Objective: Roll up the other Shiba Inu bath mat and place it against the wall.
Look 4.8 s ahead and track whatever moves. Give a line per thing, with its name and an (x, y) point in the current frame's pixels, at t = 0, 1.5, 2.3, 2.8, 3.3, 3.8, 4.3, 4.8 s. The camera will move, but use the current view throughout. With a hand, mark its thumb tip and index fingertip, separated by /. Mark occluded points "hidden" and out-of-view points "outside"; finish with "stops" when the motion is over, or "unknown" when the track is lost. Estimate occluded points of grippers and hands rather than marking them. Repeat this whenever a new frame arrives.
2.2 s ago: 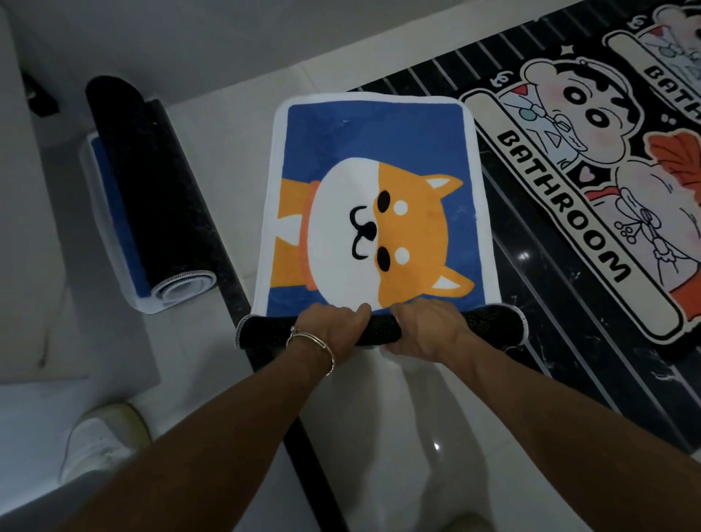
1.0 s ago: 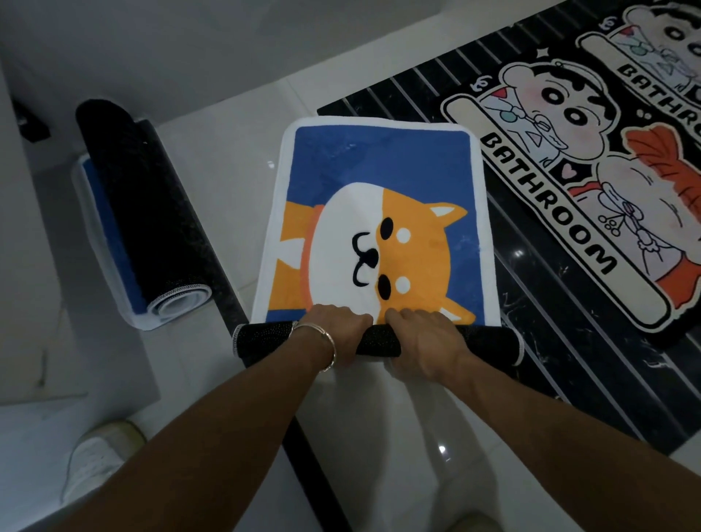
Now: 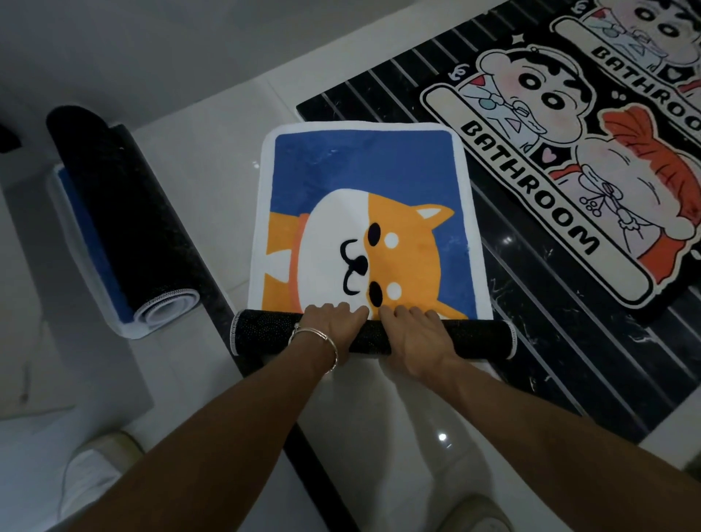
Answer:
blue Shiba Inu bath mat: (369, 243) (378, 255) (383, 256) (386, 264) (387, 270) stops
left hand: (342, 335)/(354, 311) (345, 337)/(358, 313) (353, 335)/(370, 298) (345, 367)/(364, 315) (350, 362)/(369, 309) (366, 342)/(374, 299) (384, 363)/(375, 311) (393, 375)/(373, 327)
right hand: (390, 337)/(383, 313) (389, 354)/(385, 321) (393, 355)/(389, 317) (395, 361)/(388, 318) (392, 355)/(387, 309) (393, 358)/(389, 317) (403, 339)/(392, 312) (400, 347)/(386, 317)

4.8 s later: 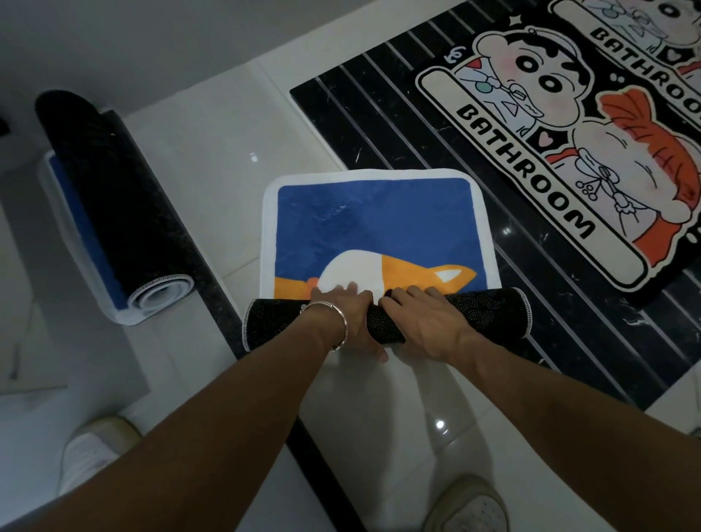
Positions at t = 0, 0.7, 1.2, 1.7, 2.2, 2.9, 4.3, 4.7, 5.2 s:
blue Shiba Inu bath mat: (381, 260) (385, 266) (383, 264) (385, 277) (388, 284) (386, 298) (388, 320) (386, 324) (385, 327)
left hand: (387, 358)/(367, 312) (364, 339)/(362, 303) (359, 323)/(362, 290) (363, 340)/(365, 300) (364, 338)/(369, 290) (367, 345)/(368, 298) (369, 344)/(369, 295) (363, 351)/(371, 289) (362, 343)/(374, 281)
right hand: (394, 331)/(381, 301) (392, 346)/(380, 302) (398, 332)/(391, 292) (392, 350)/(391, 301) (391, 351)/(387, 301) (384, 356)/(378, 293) (380, 355)/(380, 289) (377, 356)/(386, 302) (382, 356)/(388, 308)

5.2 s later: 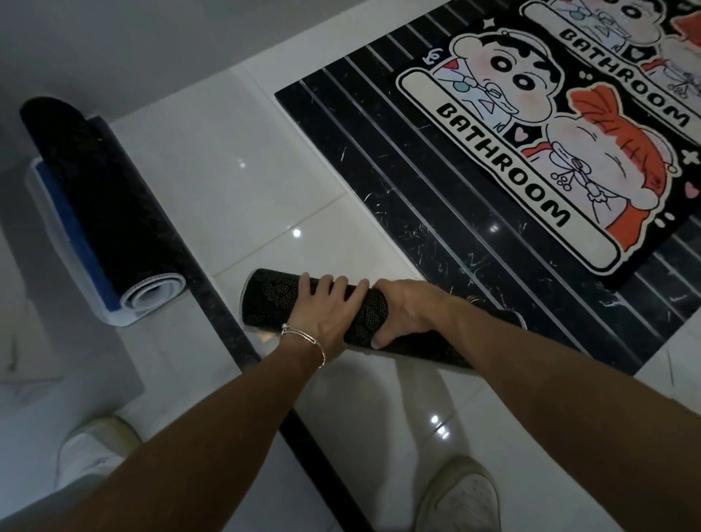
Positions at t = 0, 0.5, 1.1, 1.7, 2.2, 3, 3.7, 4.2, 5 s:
blue Shiba Inu bath mat: (375, 317) (364, 292) (284, 160) (229, 154) (188, 55) (253, 150) (161, 164) (142, 156) (135, 155)
left hand: (353, 334)/(362, 273) (355, 309)/(344, 270) (304, 181)/(302, 191) (131, 134)/(204, 153) (146, 83)/(195, 78) (279, 192)/(258, 170) (197, 170)/(158, 179) (185, 174)/(134, 155) (181, 178)/(150, 150)
right hand: (372, 344)/(377, 299) (369, 313)/(363, 255) (288, 187)/(317, 158) (286, 205)/(286, 173) (307, 118)/(289, 79) (285, 152)/(270, 171) (216, 206)/(202, 178) (197, 189)/(186, 165) (197, 177)/(202, 158)

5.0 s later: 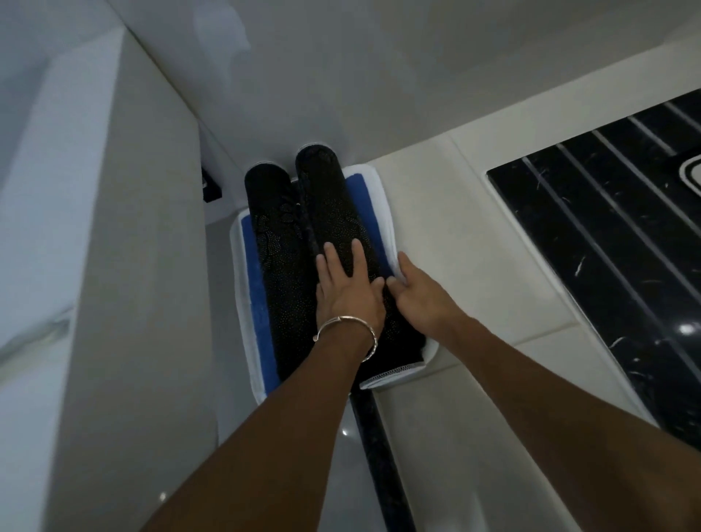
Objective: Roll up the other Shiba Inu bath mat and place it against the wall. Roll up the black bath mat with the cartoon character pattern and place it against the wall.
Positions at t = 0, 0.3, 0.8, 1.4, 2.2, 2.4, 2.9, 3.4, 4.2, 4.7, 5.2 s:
blue Shiba Inu bath mat: (350, 263) (356, 260) (374, 279) stops
black cartoon BATHROOM mat: (689, 176) (689, 176) (689, 176) (689, 176) (689, 176) (689, 176) outside outside outside outside outside
left hand: (375, 273)/(351, 236) (416, 261)/(399, 219) outside/(697, 199) outside outside outside outside outside outside/(681, 171) outside outside
right hand: (392, 273)/(398, 246) (430, 258)/(428, 238) outside/(695, 199) outside outside outside outside outside outside outside outside

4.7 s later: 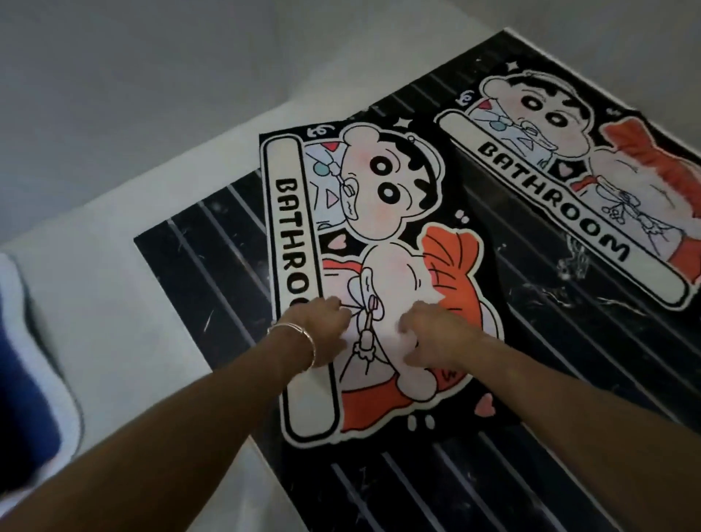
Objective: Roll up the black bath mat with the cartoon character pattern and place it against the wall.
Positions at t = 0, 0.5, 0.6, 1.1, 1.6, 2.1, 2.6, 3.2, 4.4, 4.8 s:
black cartoon BATHROOM mat: (367, 269) (380, 268) (381, 272) (383, 280) (387, 281) (386, 281) (391, 283) (393, 300) (399, 311) (407, 324)
left hand: (348, 335)/(344, 316) (397, 444)/(397, 387) (405, 457)/(403, 392) (397, 435)/(394, 415) (396, 432)/(406, 401) (405, 434)/(402, 404) (400, 406)/(406, 379) (403, 422)/(405, 405) (410, 424)/(410, 402) (412, 437)/(407, 417)
right hand: (402, 357)/(396, 325) (427, 444)/(419, 394) (427, 448)/(415, 398) (443, 432)/(428, 420) (441, 433)/(424, 414) (443, 425)/(424, 408) (444, 429)/(441, 422) (427, 427)/(429, 414) (448, 438)/(446, 436) (448, 444)/(447, 426)

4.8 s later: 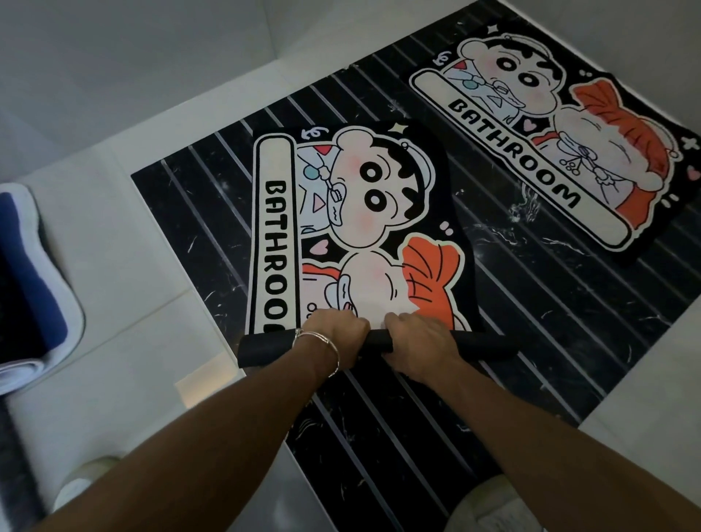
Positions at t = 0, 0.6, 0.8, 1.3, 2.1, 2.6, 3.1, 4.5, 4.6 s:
black cartoon BATHROOM mat: (359, 246) (359, 246) (359, 248) (359, 263) (360, 263) (371, 269) (378, 274) (425, 292) (429, 294)
left hand: (356, 338)/(355, 325) (334, 373)/(332, 351) (329, 373)/(327, 357) (349, 360)/(350, 341) (357, 359)/(360, 333) (355, 356)/(369, 329) (356, 353)/(370, 330) (408, 371)/(411, 344) (414, 367)/(425, 337)
right hand: (386, 343)/(387, 330) (398, 351)/(391, 337) (395, 357)/(390, 339) (384, 369)/(381, 353) (388, 367)/(385, 350) (386, 373)/(389, 360) (385, 375)/(395, 358) (426, 378)/(431, 353) (432, 378)/(436, 356)

